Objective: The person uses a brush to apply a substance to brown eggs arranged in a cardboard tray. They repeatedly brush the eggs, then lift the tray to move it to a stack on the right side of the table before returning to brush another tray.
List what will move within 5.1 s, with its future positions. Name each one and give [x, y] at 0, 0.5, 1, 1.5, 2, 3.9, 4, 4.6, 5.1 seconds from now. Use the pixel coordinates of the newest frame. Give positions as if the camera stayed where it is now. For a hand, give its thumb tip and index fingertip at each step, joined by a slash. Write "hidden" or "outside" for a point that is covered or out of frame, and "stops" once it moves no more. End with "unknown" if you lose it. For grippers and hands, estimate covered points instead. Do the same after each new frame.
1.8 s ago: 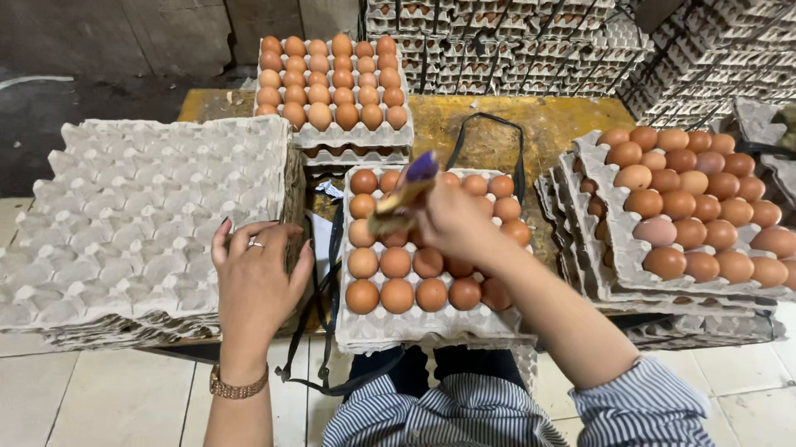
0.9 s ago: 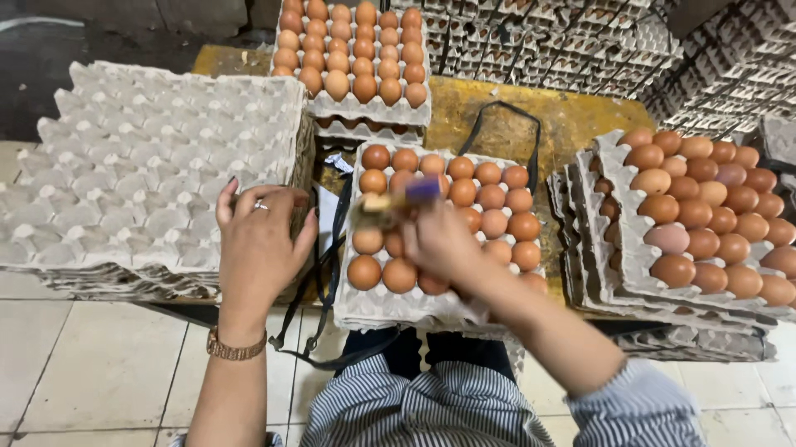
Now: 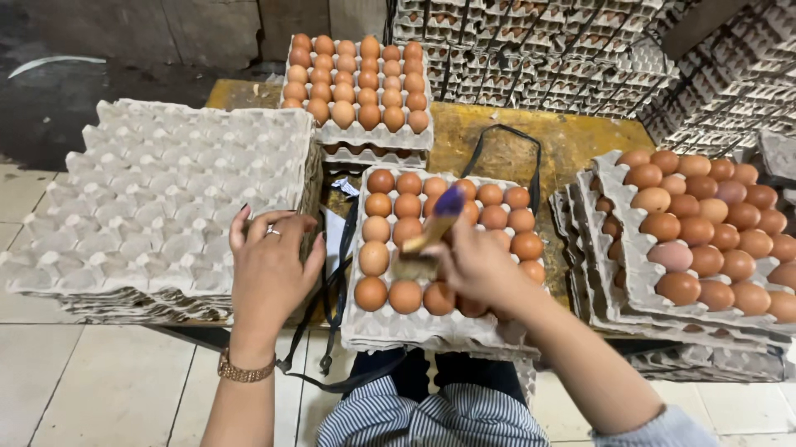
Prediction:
wooden paintbrush with purple handle tip: [432, 231] [402, 159] [407, 147] [412, 132] [445, 147] hidden hidden [551, 266] [527, 254]
right hand: [429, 250]/[452, 212] [397, 172]/[408, 165] [410, 179]/[417, 125] [397, 144]/[414, 134] [447, 183]/[457, 130] unknown

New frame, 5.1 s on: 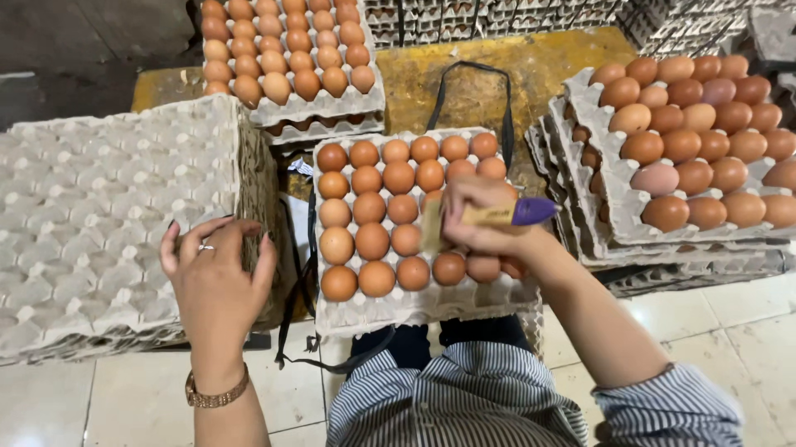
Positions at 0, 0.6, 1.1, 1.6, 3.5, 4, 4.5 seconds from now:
wooden paintbrush with purple handle tip: [485, 216] [475, 269] [568, 301] [549, 196] stops
right hand: [443, 229]/[453, 222] [431, 259]/[453, 272] [528, 259]/[542, 277] [493, 186]/[507, 189] [523, 166]/[529, 179] [528, 168]/[536, 181] [534, 169]/[543, 181]

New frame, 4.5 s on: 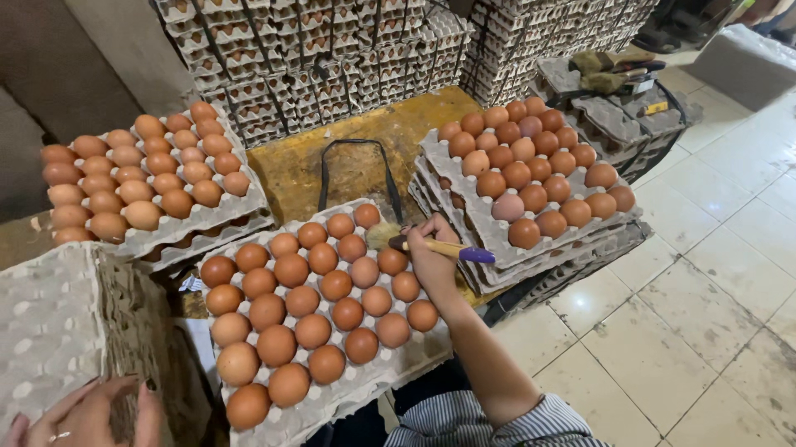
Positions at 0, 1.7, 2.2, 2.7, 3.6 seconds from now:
wooden paintbrush with purple handle tip: [430, 245] [415, 239] [414, 239] [425, 227] [357, 221]
right hand: [415, 228]/[424, 237] [388, 224]/[398, 229] [390, 221]/[397, 226] [411, 217]/[415, 219] [342, 225]/[349, 222]

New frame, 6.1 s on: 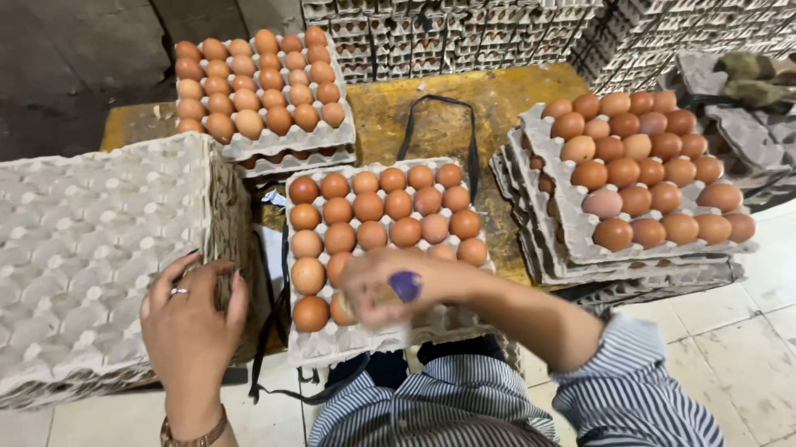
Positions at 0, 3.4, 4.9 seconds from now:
wooden paintbrush with purple handle tip: [379, 294] [525, 215] [546, 256]
left hand: [233, 277]/[230, 269] [298, 271]/[287, 244] [312, 274]/[296, 241]
right hand: [362, 303]/[367, 303] [491, 210]/[504, 216] [519, 229]/[529, 245]

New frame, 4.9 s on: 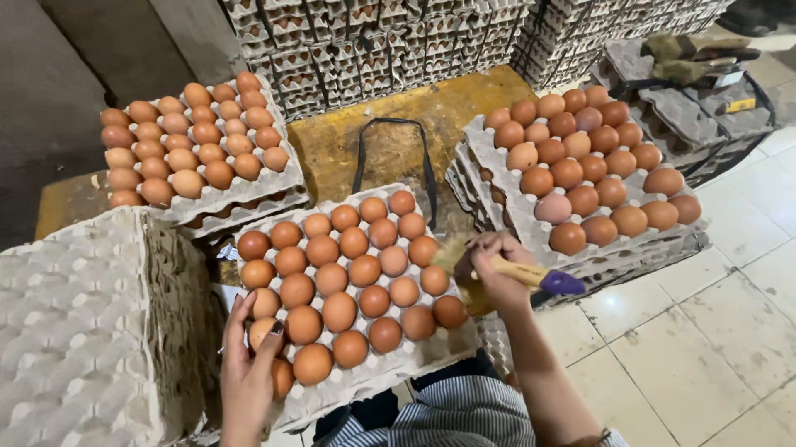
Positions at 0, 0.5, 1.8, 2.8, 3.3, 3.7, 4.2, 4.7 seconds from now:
wooden paintbrush with purple handle tip: [507, 268] [621, 303] [560, 317] [563, 314] [506, 295] [446, 259] [449, 261] [454, 263]
brown egg: [247, 165] [247, 165] [247, 165] [247, 165] [245, 169] [262, 148] [453, 213] [626, 210]
left hand: [274, 331]/[253, 298] [272, 333]/[250, 298] [274, 336]/[252, 302] [258, 179]/[242, 167] [237, 178]/[237, 161] [269, 160]/[251, 138] [443, 211]/[443, 181] [408, 325]/[402, 263]
right hand: [478, 245]/[489, 260] [590, 252]/[591, 277] [543, 279]/[542, 299] [549, 285]/[550, 298] [482, 281]/[503, 300] [439, 263]/[449, 263] [494, 234]/[473, 217] [616, 221]/[630, 184]

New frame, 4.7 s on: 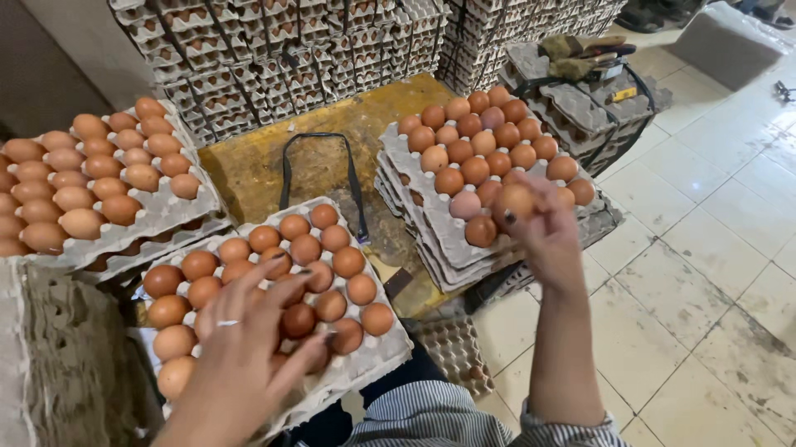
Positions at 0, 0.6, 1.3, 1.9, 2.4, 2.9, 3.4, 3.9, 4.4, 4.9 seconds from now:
cardboard tray of brown eggs: [274, 313] [274, 313] [274, 313] [273, 319] [290, 289] [462, 147] [498, 149] [500, 142] stops
brown egg: [515, 202] [549, 174] [535, 175] [535, 175] [535, 175] hidden hidden hidden hidden hidden
left hand: [320, 342]/[307, 280] [167, 378]/[144, 357] [160, 378]/[145, 347] [120, 356]/[159, 323] [127, 352]/[135, 323] [404, 177]/[354, 149] [449, 169]/[390, 161] [306, 203]/[312, 171] outside [23, 419]/outside
right hand: [508, 213]/[517, 177] [540, 176]/[557, 163] [519, 195]/[513, 181] [348, 257]/[350, 249] [416, 228]/[397, 215] [590, 94]/[574, 102] [593, 108]/[587, 119] [588, 152]/[586, 144] [403, 293]/[391, 265] [411, 286]/[405, 292]

